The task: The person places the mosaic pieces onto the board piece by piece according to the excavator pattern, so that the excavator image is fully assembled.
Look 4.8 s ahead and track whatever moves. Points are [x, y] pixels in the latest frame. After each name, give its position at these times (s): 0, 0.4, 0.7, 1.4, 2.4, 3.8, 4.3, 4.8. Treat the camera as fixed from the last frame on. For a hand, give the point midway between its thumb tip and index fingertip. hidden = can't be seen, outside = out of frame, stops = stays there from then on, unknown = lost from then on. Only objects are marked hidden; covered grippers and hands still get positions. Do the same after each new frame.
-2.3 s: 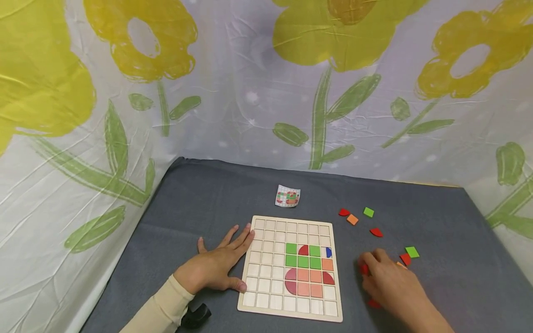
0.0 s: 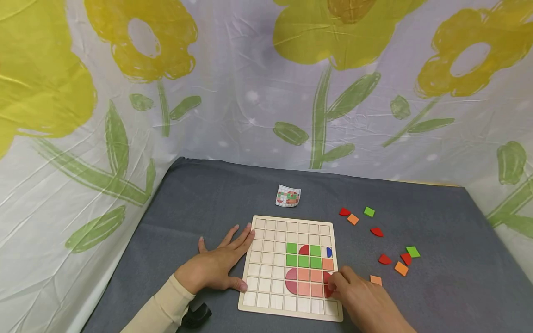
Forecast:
red quarter-circle tile: [345, 213] [345, 213] [345, 213] [345, 213] [331, 210] [292, 235] stops
right hand: [326, 289] [324, 286] [336, 252] [338, 212] [325, 210] [286, 234] [285, 238] [307, 219]

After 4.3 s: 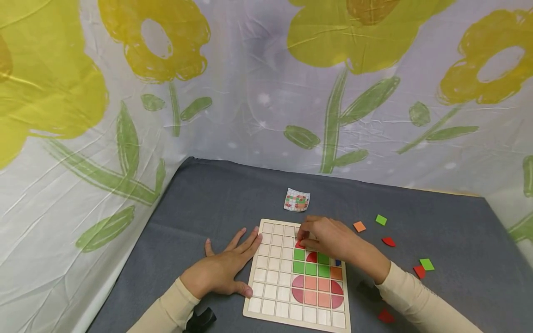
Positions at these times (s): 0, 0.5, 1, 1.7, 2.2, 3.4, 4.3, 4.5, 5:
orange square tile: [360, 227] [359, 226] [359, 226] [349, 224] [320, 237] [312, 245] stops
right hand: [293, 244] [316, 224] [349, 226] [342, 224] [314, 238] [305, 245] [366, 238] [378, 243] [377, 244]

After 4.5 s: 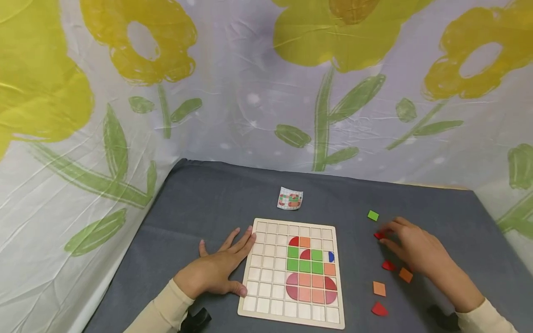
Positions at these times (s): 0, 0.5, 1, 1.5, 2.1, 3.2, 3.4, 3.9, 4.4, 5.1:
red quarter-circle tile: [379, 236] [378, 236] [369, 230] [339, 233] [316, 241] stops
right hand: [370, 239] [369, 240] [361, 234] [331, 233] [309, 239] [309, 241] [308, 241] [309, 242] [309, 242] [347, 241]

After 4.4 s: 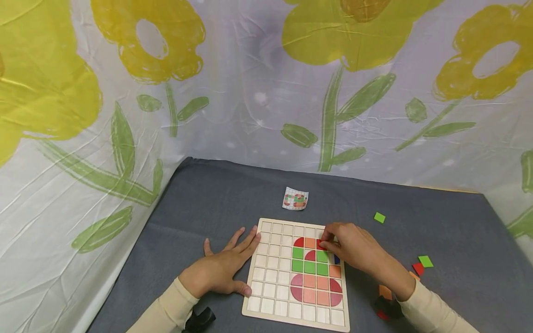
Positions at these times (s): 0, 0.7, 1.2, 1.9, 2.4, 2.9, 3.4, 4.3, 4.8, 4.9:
orange square tile: [385, 291] [385, 291] [385, 291] [385, 291] [365, 273] [311, 251] [286, 249] stops
right hand: [314, 243] [353, 243] [371, 280] [370, 291] [352, 274] [304, 250] [280, 248] [279, 248] [325, 218] [338, 215]

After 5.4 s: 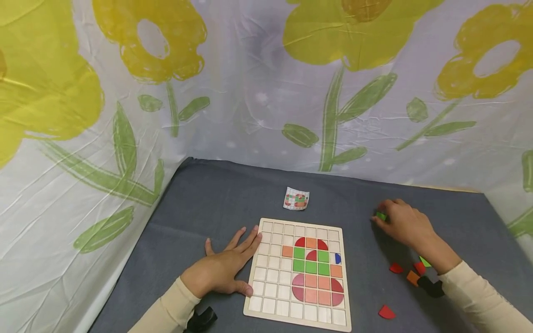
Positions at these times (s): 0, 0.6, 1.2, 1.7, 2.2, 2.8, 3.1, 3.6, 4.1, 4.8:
green square tile: [381, 216] [376, 217] [319, 228] [281, 245] [274, 249] stops
right hand: [366, 214] [363, 215] [308, 230] [273, 247] [267, 249] [268, 249] [270, 247] [313, 241] [368, 250] [381, 266]

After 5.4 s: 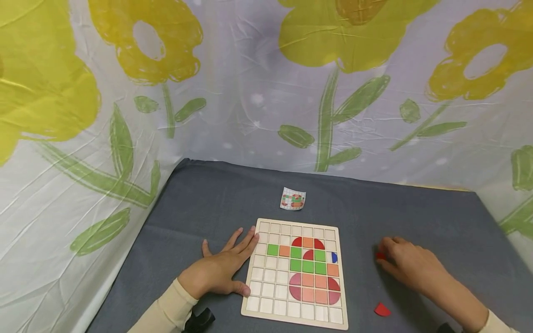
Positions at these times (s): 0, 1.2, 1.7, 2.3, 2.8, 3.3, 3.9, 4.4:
red quarter-circle tile: [381, 254] [265, 246] stops
right hand: [370, 258] [261, 245] [257, 248] [255, 248] [255, 251] [259, 243] [380, 236] [411, 261]

